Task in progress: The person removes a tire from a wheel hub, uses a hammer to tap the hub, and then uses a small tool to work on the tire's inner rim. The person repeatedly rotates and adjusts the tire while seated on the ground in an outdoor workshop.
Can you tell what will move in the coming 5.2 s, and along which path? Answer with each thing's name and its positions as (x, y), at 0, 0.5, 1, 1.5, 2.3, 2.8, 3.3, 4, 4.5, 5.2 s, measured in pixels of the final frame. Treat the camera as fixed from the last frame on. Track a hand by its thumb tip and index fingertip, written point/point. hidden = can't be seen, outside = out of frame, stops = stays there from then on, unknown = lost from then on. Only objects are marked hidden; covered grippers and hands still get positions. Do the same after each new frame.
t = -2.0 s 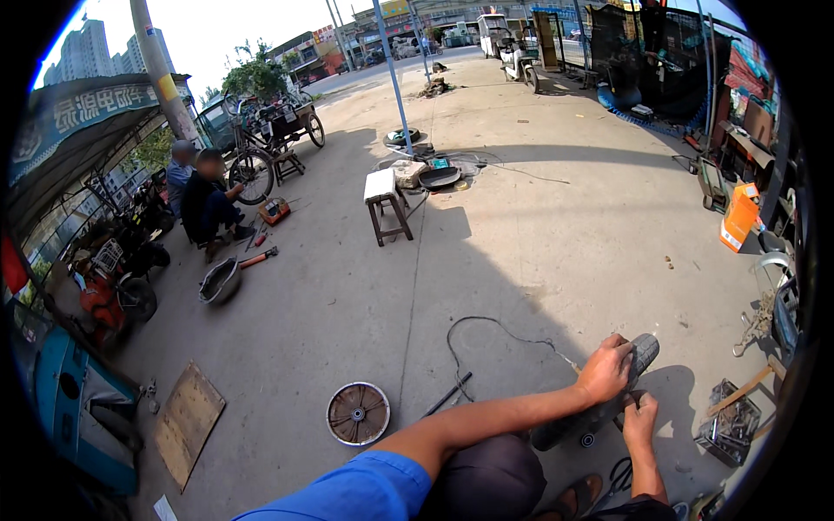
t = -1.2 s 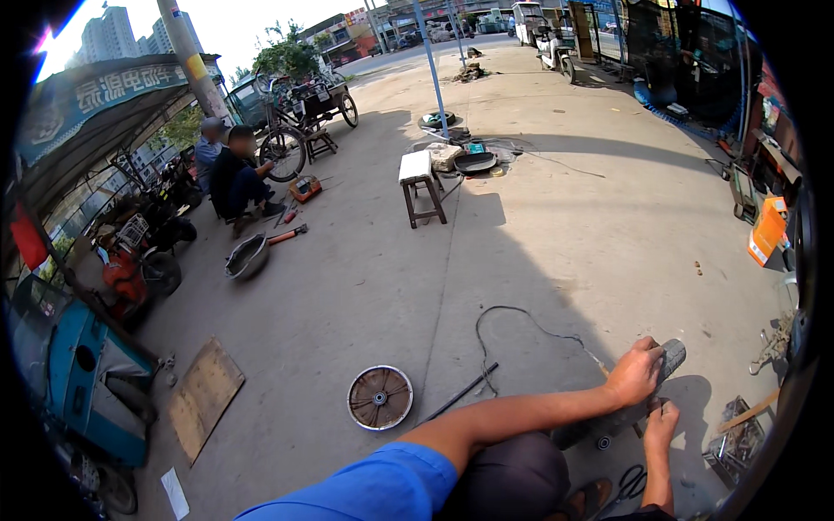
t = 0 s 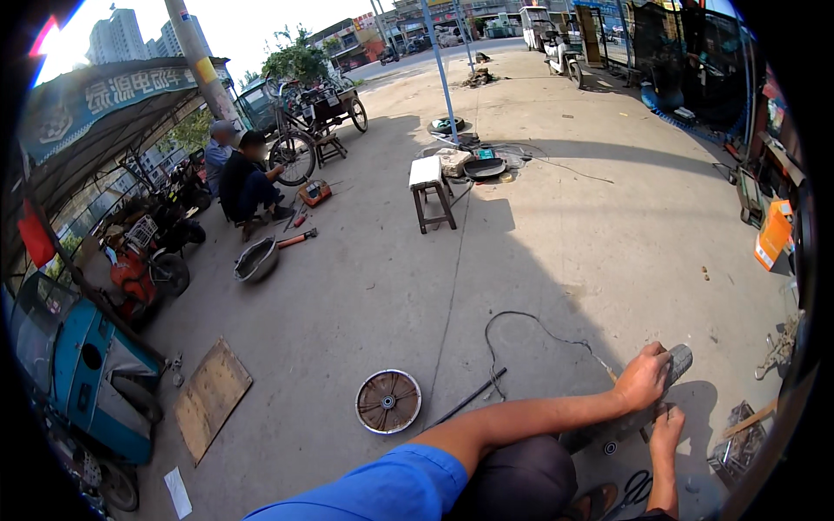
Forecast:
small wheel with black tire and metal hub: (632, 412) (632, 413) (632, 413) (634, 412) (638, 401) (638, 401) (637, 401) (638, 400) (651, 404) (659, 396)
small thin metal tool: hidden hidden hidden (662, 408) (654, 411) (654, 406) (655, 406) (693, 398) (685, 485) (672, 480)
right hand: (659, 408)/(657, 417) (660, 408)/(657, 417) (660, 409)/(658, 417) (659, 407)/(656, 415) (652, 403)/(652, 415) (651, 403)/(650, 417) (651, 401)/(650, 417) (692, 405)/(686, 408) (680, 479)/(675, 486) (668, 476)/(667, 481)

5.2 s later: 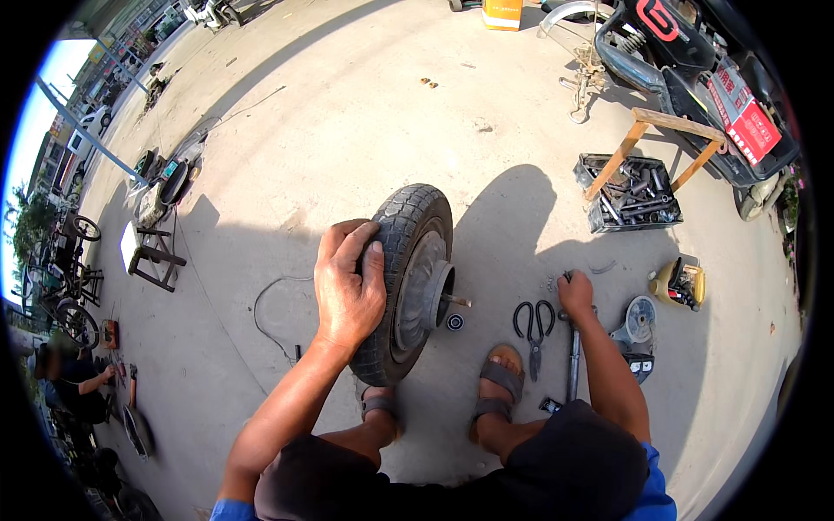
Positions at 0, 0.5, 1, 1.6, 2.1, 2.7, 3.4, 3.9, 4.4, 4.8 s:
small wheel with black tire and metal hub: (407, 284) (405, 302) (399, 318) (405, 319) (402, 320) (405, 319) (401, 313) (396, 301) stops
small thin metal tool: (568, 276) (445, 264) (439, 262) (432, 277) (429, 282) (428, 283) (423, 276) (429, 314) (424, 313) (419, 313)
left hand: (374, 245)/(375, 227) (405, 265)/(412, 249) (404, 277)/(407, 269) (406, 277)/(414, 270) (406, 282)/(413, 275) (408, 283)/(415, 277) (400, 274)/(405, 267) (389, 255)/(389, 234) (394, 246)/(392, 225) (393, 244)/(392, 224)
right hand: (559, 277)/(563, 280) (436, 266)/(446, 284) (442, 278)/(437, 262) (444, 286)/(434, 267) (441, 287)/(435, 275) (442, 288)/(433, 278) (436, 280)/(429, 279) (434, 315)/(430, 311) (420, 318)/(424, 312) (415, 320)/(422, 311)

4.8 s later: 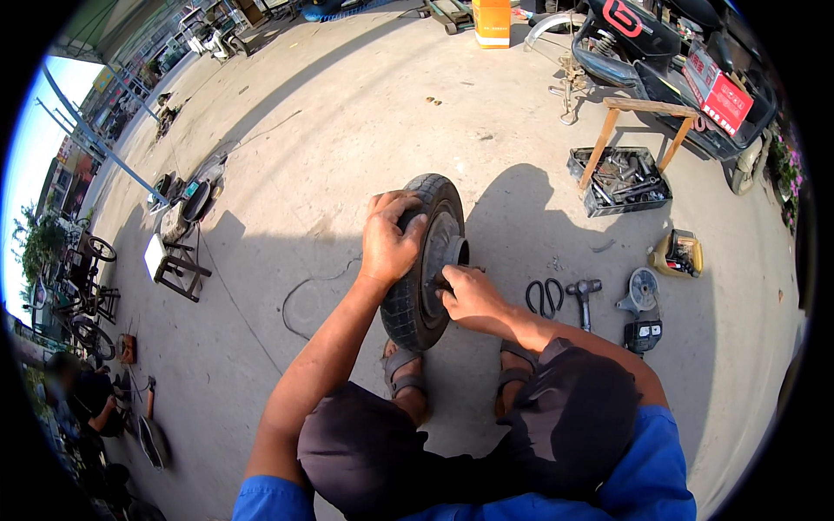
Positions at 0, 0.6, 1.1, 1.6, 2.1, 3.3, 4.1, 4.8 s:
small wheel with black tire and metal hub: (425, 263) (429, 263) (424, 283) (440, 271) (438, 274) (435, 274) (436, 275) (430, 282)
left hand: (422, 220)/(419, 204) (428, 221)/(427, 204) (434, 220)/(435, 205) (441, 214)/(442, 204) stops
right hand: (442, 291)/(447, 283) (446, 285)/(457, 286) (459, 283)/(467, 278) (462, 275)/(470, 274) stops

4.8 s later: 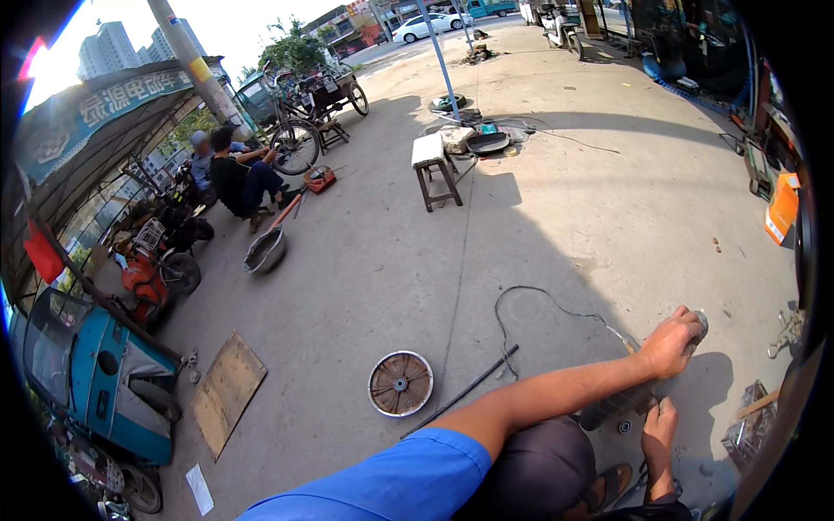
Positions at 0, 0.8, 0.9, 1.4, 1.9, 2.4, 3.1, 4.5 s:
small wheel with black tire and metal hub: (639, 388) (639, 388) (638, 389) (639, 388) (637, 390) (652, 379) (671, 374) (664, 365)
small thin metal tool: hidden hidden hidden hidden hidden (669, 400) (687, 466) (640, 408)
left hand: (687, 348)/(693, 342) (687, 346)/(691, 344) (687, 346)/(691, 344) (688, 349)/(694, 341) (687, 349)/(693, 341) (686, 346)/(693, 334) (688, 339)/(693, 330) (705, 320)/(705, 310)
right hand: (653, 404)/(655, 411) (652, 404)/(655, 408) (652, 404)/(655, 409) (653, 404)/(655, 410) (653, 405)/(655, 413) (669, 406)/(666, 408) (686, 460)/(681, 468) (634, 408)/(638, 405)

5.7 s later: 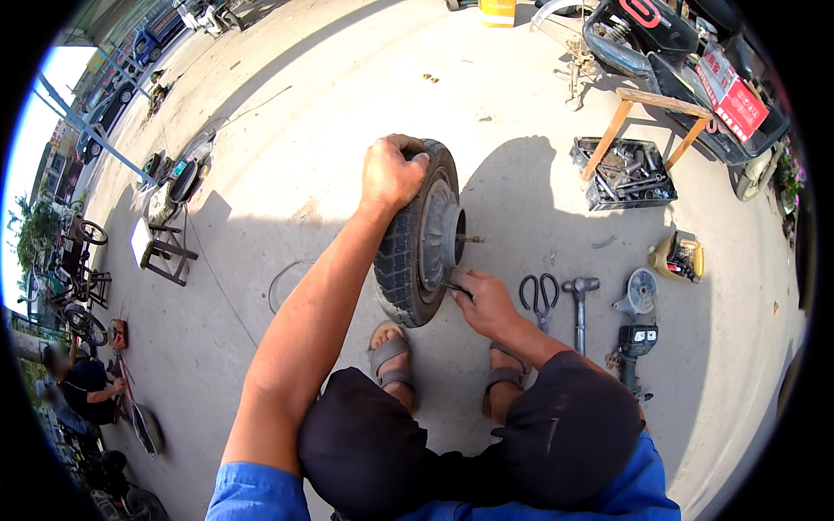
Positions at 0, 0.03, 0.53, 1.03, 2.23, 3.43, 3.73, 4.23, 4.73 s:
right hand: (453, 293)/(455, 282) (452, 293)/(454, 283) (445, 292)/(446, 282) (442, 290)/(443, 280) (440, 285)/(448, 285) stops

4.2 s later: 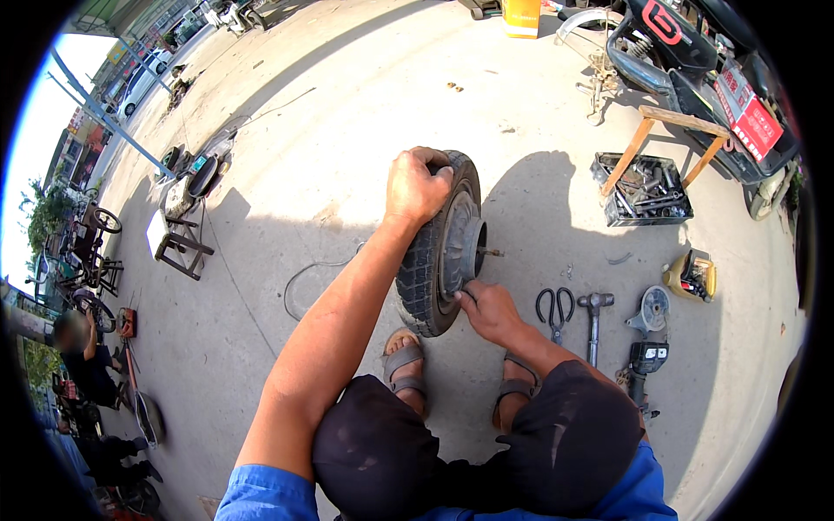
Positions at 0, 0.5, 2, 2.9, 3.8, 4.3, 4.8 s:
small wheel with black tire and metal hub: (439, 245) (441, 244) (451, 227) (448, 252) (445, 230) stops
small thin metal tool: (465, 294) (464, 291) (474, 251) (490, 216) (466, 267) (456, 278) (474, 277)
left hand: (447, 171)/(444, 163) (448, 170)/(445, 161) (451, 298)/(412, 275) (442, 223)/(406, 215) (444, 232)/(416, 218) (434, 245)/(406, 232) (434, 247)/(386, 208)
right hand: (458, 296)/(468, 297) (457, 293)/(468, 297) (467, 254)/(478, 264) (485, 214)/(496, 229) (452, 267)/(466, 271) (438, 281)/(452, 286) (464, 277)/(474, 286)

